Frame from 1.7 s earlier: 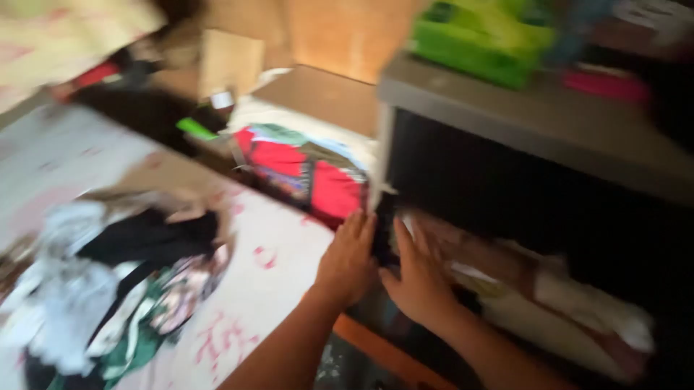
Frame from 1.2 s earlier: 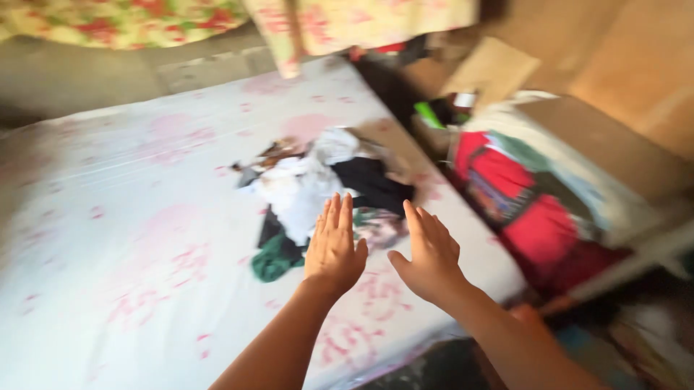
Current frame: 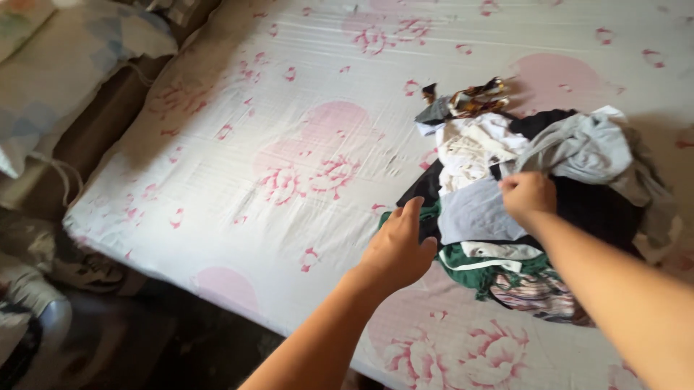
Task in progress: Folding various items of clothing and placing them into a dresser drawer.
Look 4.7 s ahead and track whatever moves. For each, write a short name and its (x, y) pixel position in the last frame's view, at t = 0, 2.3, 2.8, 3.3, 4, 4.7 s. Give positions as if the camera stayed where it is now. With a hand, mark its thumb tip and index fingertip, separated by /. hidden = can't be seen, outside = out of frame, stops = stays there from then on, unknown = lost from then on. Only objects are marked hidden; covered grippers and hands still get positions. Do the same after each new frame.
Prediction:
light gray shirt: (531, 173) (542, 355) (538, 228) (384, 255) (357, 252) (497, 314)
left hand: (430, 243)/(417, 197) (192, 80)/(251, 23) (279, 30)/(267, 30) (482, 9)/(487, 80) outside/(506, 25) (591, 155)/(498, 101)

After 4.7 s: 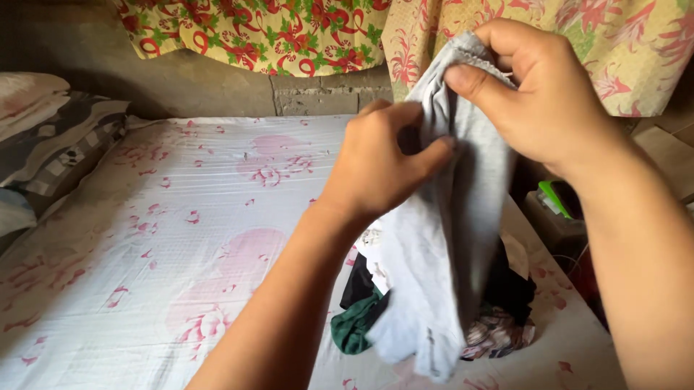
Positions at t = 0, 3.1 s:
light gray shirt: (445, 217) (539, 168)
left hand: (446, 142)/(414, 138) (541, 166)/(511, 148)

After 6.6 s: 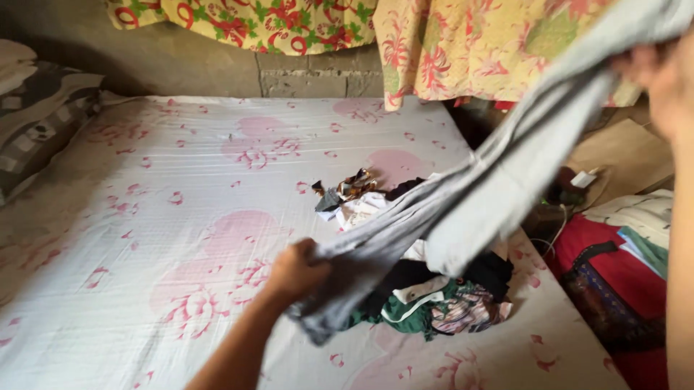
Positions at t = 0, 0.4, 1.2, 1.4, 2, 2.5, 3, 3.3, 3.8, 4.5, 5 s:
light gray shirt: (488, 179) (405, 226) (478, 164) (455, 142) (385, 226) (391, 214) (419, 207) (403, 213) (409, 205) (443, 224) (516, 322)
left hand: (327, 268)/(317, 255) (238, 239)/(235, 233) (309, 136)/(302, 145) (311, 145)/(303, 144) (308, 237)/(303, 228) (330, 208)/(322, 195) (359, 232)/(341, 207) (375, 228)/(361, 205) (434, 243)/(439, 218) (415, 186)/(403, 191) (448, 257)/(448, 263)
right hand: (676, 29)/(630, 34) (533, 118)/(521, 127) (594, 87)/(575, 75) (607, 139)/(584, 129) (460, 194)/(463, 191) (454, 216)/(465, 219) (478, 183)/(480, 173) (415, 240)/(412, 224) (428, 208)/(434, 214) (463, 199)/(456, 184) (599, 384)/(519, 340)

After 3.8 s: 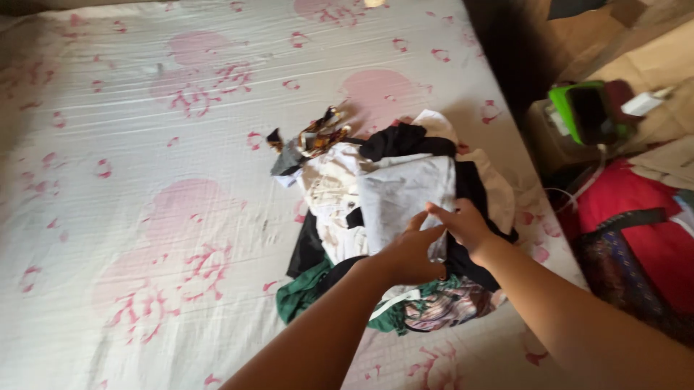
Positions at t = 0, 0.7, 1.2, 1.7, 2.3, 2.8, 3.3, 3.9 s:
light gray shirt: (404, 200) (438, 327) outside outside outside outside outside outside
left hand: (433, 273)/(446, 230) (386, 267)/(374, 237) outside outside outside outside outside outside
right hand: (432, 205)/(442, 205) (482, 290)/(473, 236) outside outside outside outside outside outside

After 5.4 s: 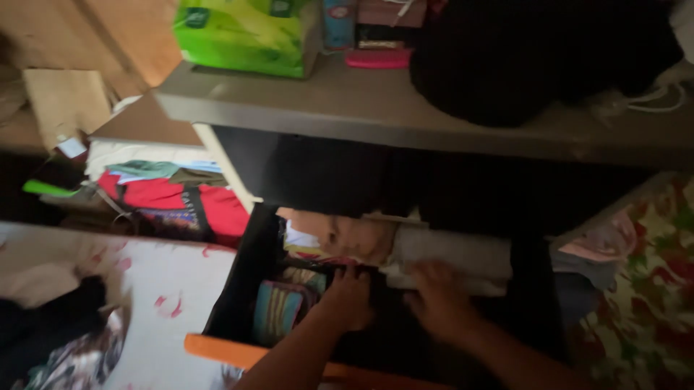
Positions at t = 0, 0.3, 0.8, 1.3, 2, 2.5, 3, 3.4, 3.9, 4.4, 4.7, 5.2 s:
black tights: (38, 325) (38, 325) (38, 325) (38, 325) (38, 325) (58, 320) (36, 334) outside (14, 376) outside outside outside
left hand: (370, 308)/(364, 275) (358, 335)/(353, 320) (226, 369)/(238, 354) outside outside outside outside outside unknown
right hand: (410, 297)/(408, 269) (358, 313)/(349, 283) (327, 269)/(332, 253) (55, 372)/(53, 367) outside outside outside outside outside unknown

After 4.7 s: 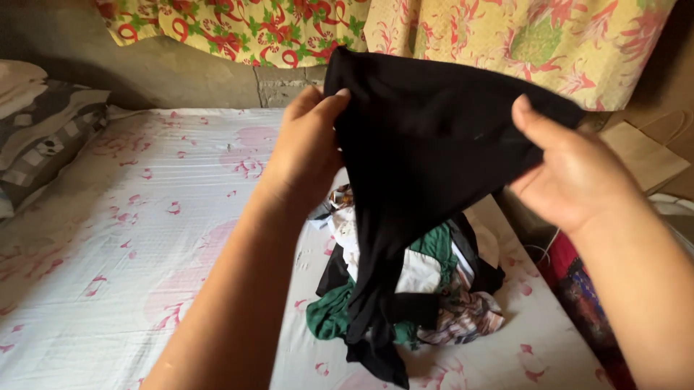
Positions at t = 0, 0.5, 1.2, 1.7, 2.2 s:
black tights: (418, 152) (397, 146) (457, 145) (447, 139) (418, 121)
left hand: (352, 92)/(357, 93) outside/(408, 13) (381, 128)/(383, 101) (370, 85)/(362, 92) (347, 8)/(348, 2)
right hand: (513, 99)/(482, 86) (495, 51)/(475, 23) (525, 51)/(520, 43) (552, 75)/(557, 57) (560, 98)/(531, 86)

